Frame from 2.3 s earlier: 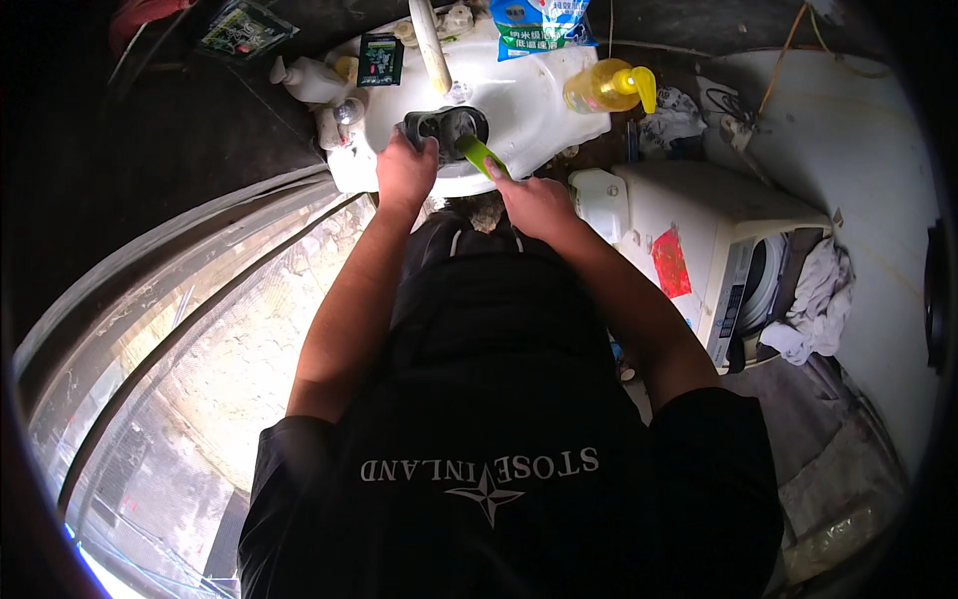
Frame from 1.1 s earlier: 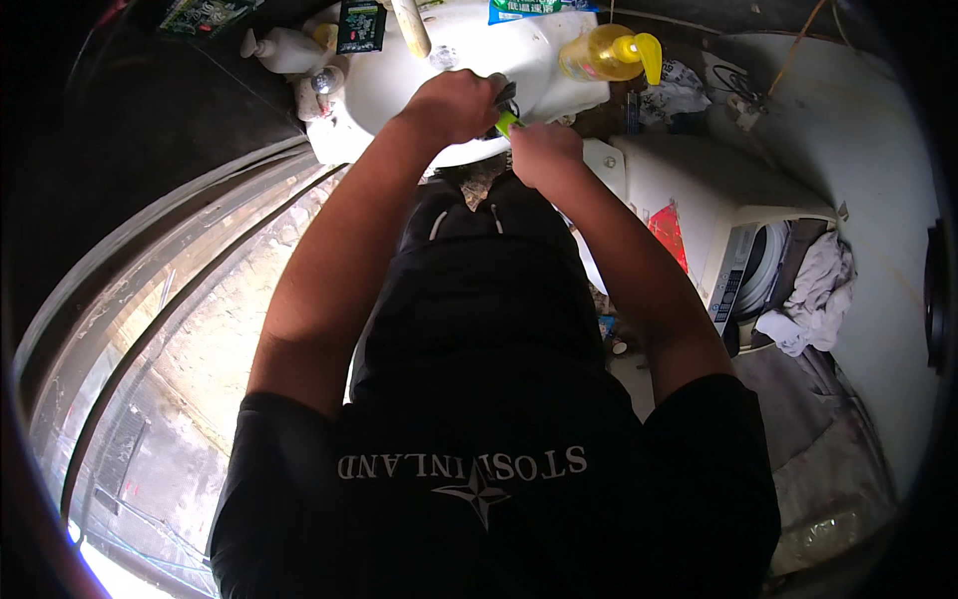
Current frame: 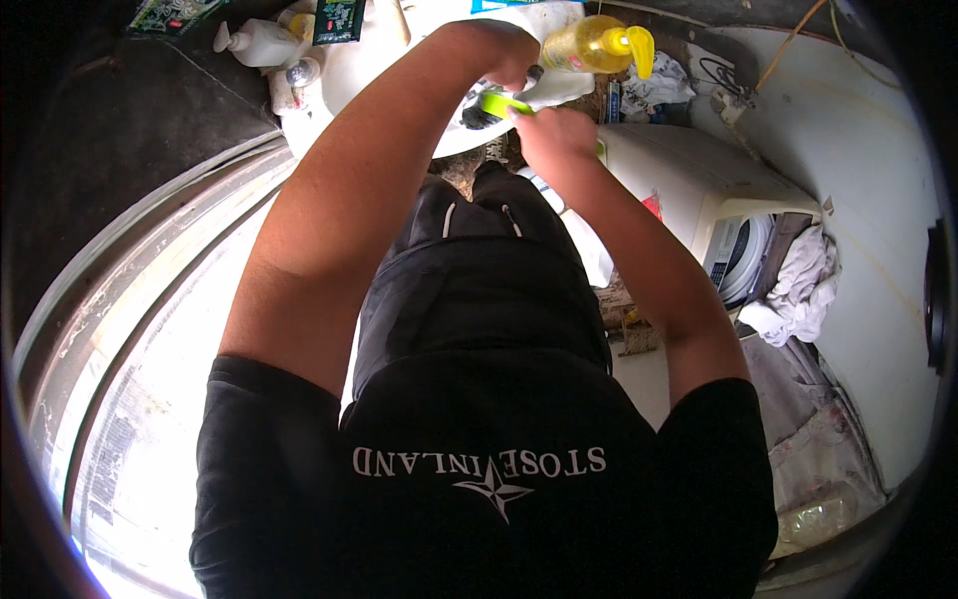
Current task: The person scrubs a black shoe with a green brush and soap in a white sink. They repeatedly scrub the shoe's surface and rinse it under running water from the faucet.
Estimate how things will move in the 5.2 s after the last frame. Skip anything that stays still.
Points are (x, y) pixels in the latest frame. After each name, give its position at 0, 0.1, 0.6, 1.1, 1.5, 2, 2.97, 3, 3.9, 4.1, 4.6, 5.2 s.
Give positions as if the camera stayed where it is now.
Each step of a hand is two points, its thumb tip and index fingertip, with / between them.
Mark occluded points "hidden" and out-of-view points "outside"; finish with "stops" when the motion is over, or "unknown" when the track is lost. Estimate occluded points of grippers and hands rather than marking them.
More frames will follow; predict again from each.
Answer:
black slipper shoe: (497, 87) (498, 85) (497, 86) (417, 105) (417, 111) (392, 123) (402, 137) (402, 137) (381, 145) (385, 144) stops
green scrub brush: (507, 106) (510, 105) (493, 118) (446, 136) (440, 114) (405, 144) (403, 96) (402, 96) (432, 94) (439, 94) (398, 97) (426, 77)
left hand: (513, 87)/(513, 77) (516, 88)/(513, 76) (495, 92)/(476, 90) (395, 128)/(380, 141) (401, 151)/(388, 162) (388, 164)/(398, 159) (400, 164)/(408, 157) (400, 165)/(407, 158) (351, 184)/(367, 177) (354, 180)/(367, 176) (355, 178)/(369, 176) (354, 175)/(361, 170)
right hand: (526, 124)/(525, 124) (529, 125)/(523, 120) (513, 136)/(503, 113) (478, 162)/(457, 142) (444, 151)/(448, 138) (405, 175)/(417, 145) (432, 128)/(408, 94) (430, 129)/(403, 96) (456, 112)/(439, 102) (460, 109)/(456, 108) (425, 132)/(405, 104) (455, 100)/(431, 78)

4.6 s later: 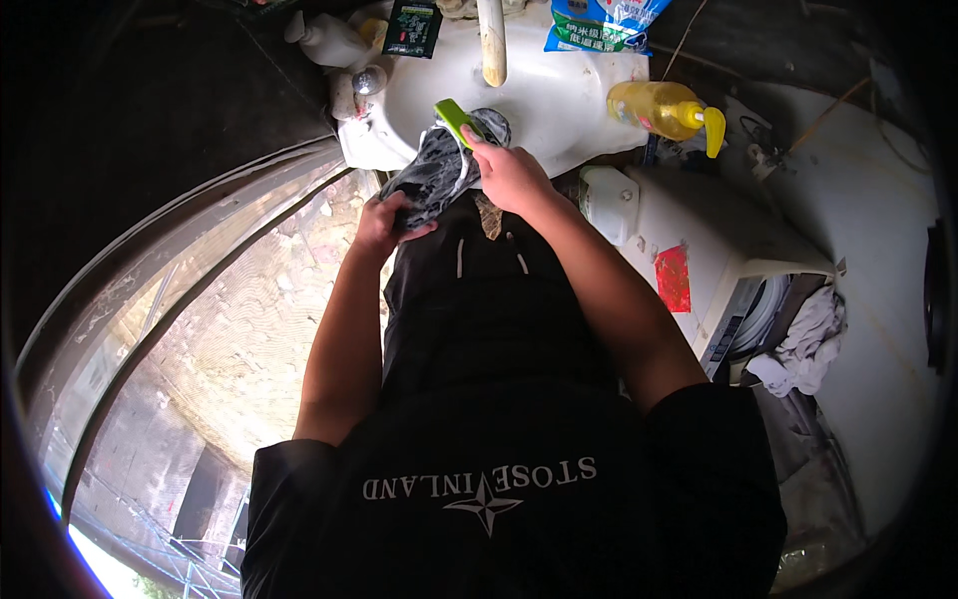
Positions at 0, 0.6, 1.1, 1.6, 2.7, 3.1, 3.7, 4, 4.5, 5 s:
black slipper shoe: (442, 168) (446, 165) (475, 156) (473, 154) (486, 149) (471, 139) (523, 95) (532, 102) (510, 104) (504, 112)
green scrub brush: (460, 124) (492, 109) (517, 110) (501, 116) (513, 113) (516, 136) (589, 116) (582, 102) (556, 111) (563, 102)
left hand: (406, 198)/(418, 197) (407, 196)/(413, 192) (435, 185)/(423, 170) (433, 190)/(427, 161) (467, 164)/(455, 152) (465, 152)/(431, 111) (534, 129)/(520, 113) (554, 135)/(534, 130) (545, 140)/(526, 136) (510, 148)/(498, 140)
right hand: (482, 163)/(466, 132) (518, 137)/(497, 111) (554, 149)/(527, 118) (533, 155)/(504, 123) (536, 150)/(519, 119) (539, 159)/(522, 136) (598, 152)/(600, 115) (612, 162)/(587, 116) (591, 170)/(569, 123) (579, 142)/(572, 110)

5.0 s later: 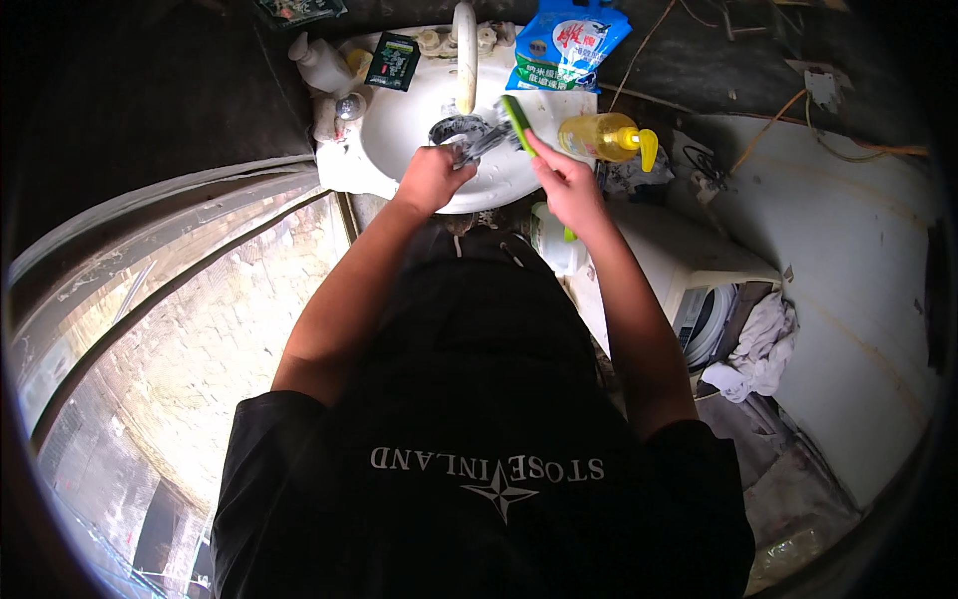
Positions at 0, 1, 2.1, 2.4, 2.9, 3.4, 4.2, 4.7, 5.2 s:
black slipper shoe: (469, 138) (436, 169) (426, 170) (429, 165) (462, 150) (479, 137) (457, 148) (427, 175) (425, 171)
green scrub brush: (522, 129) (431, 150) (497, 173) (497, 169) (463, 161) (465, 145) (455, 140) (471, 139) (524, 139)
left hand: (473, 170)/(462, 164) (412, 173)/(407, 161) (396, 176)/(398, 169) (402, 166)/(405, 164) (410, 136)/(429, 131) (406, 121)/(450, 120) (437, 165)/(435, 149) (382, 212)/(387, 185) (368, 217)/(377, 188)
right hand: (534, 164)/(529, 136) (452, 187)/(435, 157) (496, 207)/(490, 178) (497, 202)/(493, 175) (478, 201)/(469, 167) (485, 189)/(477, 154) (478, 177)/(466, 148) (494, 179)/(477, 152) (516, 151)/(518, 166)

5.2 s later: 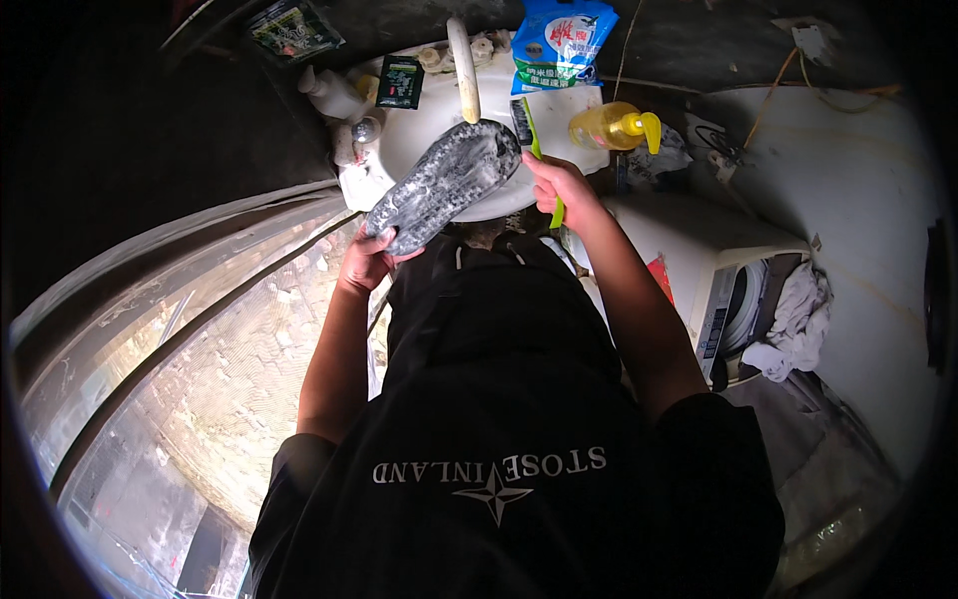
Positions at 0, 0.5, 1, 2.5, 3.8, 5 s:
black slipper shoe: (445, 184) (481, 167) (504, 160) (499, 148) (481, 166) (437, 166)
green scrub brush: (533, 142) (546, 137) (559, 127) (537, 142) (542, 151) (479, 148)
left hand: (395, 233)/(400, 205) (451, 214)/(435, 181) (506, 164)/(493, 131) (501, 166)/(495, 132) (480, 192)/(476, 160) (430, 192)/(418, 153)
right hand: (527, 155)/(531, 169) (532, 147)/(539, 160) (543, 135)/(542, 142) (556, 190)/(538, 149) (551, 178)/(547, 151) (494, 185)/(483, 160)

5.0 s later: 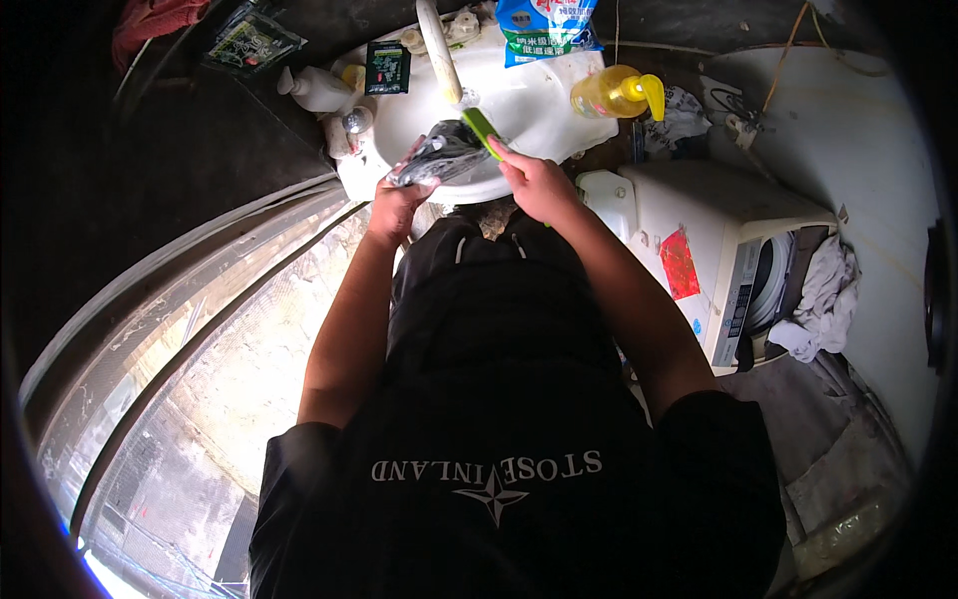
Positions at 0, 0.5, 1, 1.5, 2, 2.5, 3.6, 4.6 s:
black slipper shoe: (443, 156) (433, 179) (424, 187) (426, 189) (427, 191) (440, 201) (459, 187) (451, 185)
green scrub brush: (485, 133) (491, 157) (479, 155) (462, 153) (459, 164) (467, 175) (507, 182) (514, 162)
left hand: (438, 183)/(424, 144) (411, 205)/(400, 177) (399, 217)/(410, 194) (400, 216)/(399, 209) (399, 217)/(404, 204) (398, 229)/(412, 199) (408, 188)/(415, 173) (393, 193)/(392, 178)
right hand: (505, 170)/(491, 146) (509, 179)/(491, 162) (501, 176)/(480, 164) (492, 171)/(470, 153) (486, 179)/(468, 166) (486, 181)/(497, 170) (515, 189)/(514, 180) (556, 178)/(534, 155)

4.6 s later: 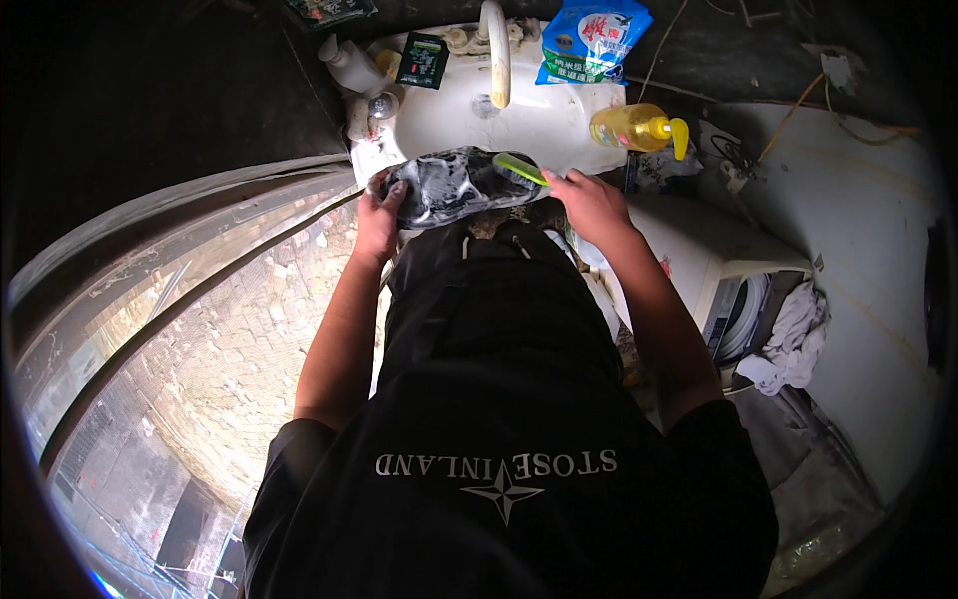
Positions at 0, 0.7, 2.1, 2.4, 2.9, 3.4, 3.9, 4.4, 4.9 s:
black slipper shoe: (461, 184) (468, 176) (476, 165) (484, 153) (480, 144) (478, 154) (482, 162) (479, 175) (487, 172)
green scrub brush: (525, 172) (485, 157) (477, 164) (476, 174) (478, 170) (543, 133) (517, 138) (497, 151) (483, 155)
left hand: (404, 182)/(404, 167) (428, 175)/(413, 156) (430, 169)/(427, 160) (429, 176)/(438, 172) (430, 173)/(445, 170) (430, 180)/(444, 178) (439, 182)/(447, 176) (450, 181)/(446, 166) (461, 182)/(440, 153)
right hand: (563, 193)/(545, 169) (535, 195)/(505, 158) (531, 203)/(493, 167) (532, 209)/(493, 174) (524, 210)/(495, 178) (561, 178)/(552, 138) (531, 184)/(526, 145) (529, 192)/(511, 155) (519, 190)/(500, 154)

